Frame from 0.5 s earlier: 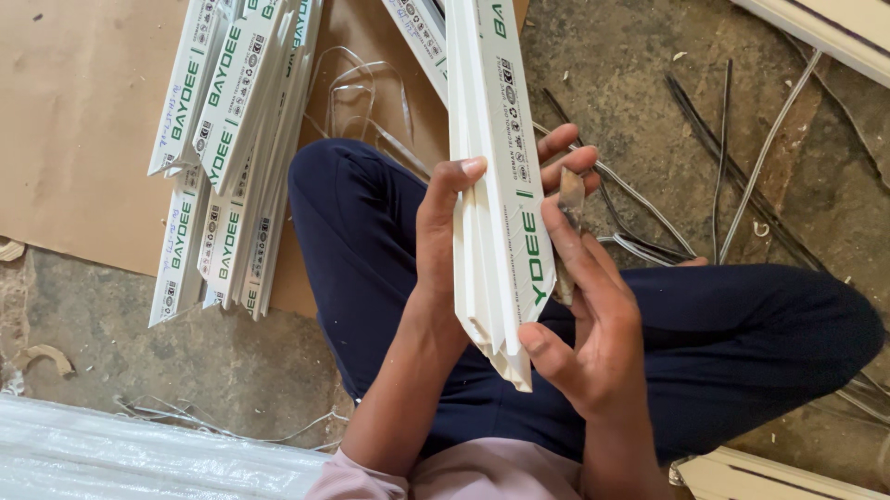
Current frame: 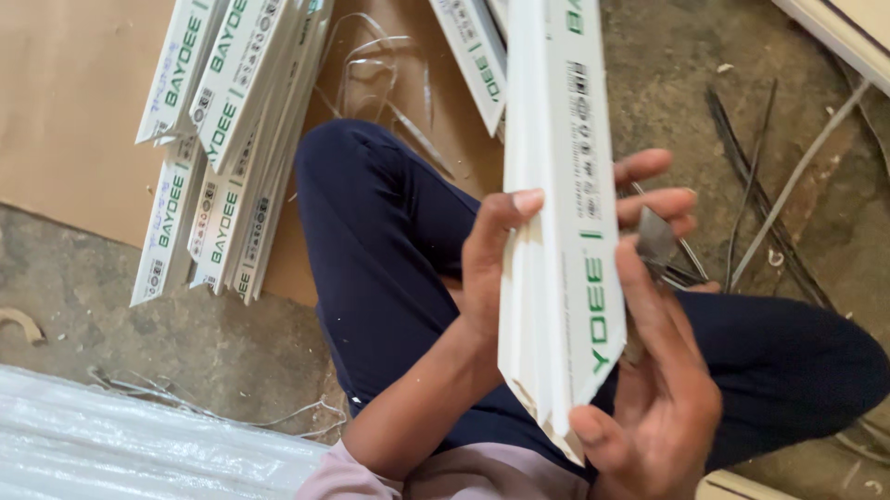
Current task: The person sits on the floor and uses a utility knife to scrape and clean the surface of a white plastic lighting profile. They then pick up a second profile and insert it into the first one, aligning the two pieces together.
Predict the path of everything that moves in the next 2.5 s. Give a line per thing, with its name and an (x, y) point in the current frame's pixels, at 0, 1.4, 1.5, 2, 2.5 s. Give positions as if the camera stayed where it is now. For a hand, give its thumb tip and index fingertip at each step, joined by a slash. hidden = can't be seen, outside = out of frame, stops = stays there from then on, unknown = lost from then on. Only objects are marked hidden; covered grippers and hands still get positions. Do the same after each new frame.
white plastic profile with green lettering: (559, 201) (540, 195) (544, 198) (545, 199) (562, 191)
utility knife with metal blade: (652, 258) (617, 261) (623, 260) (630, 261) (630, 279)
left hand: (529, 205)/(646, 174) (507, 215)/(621, 202) (515, 214)/(625, 202) (525, 216)/(625, 201) (566, 215)/(587, 177)
right hand: (583, 409)/(632, 256) (519, 397)/(607, 259) (531, 394)/(613, 263) (564, 383)/(624, 270) (595, 358)/(624, 278)

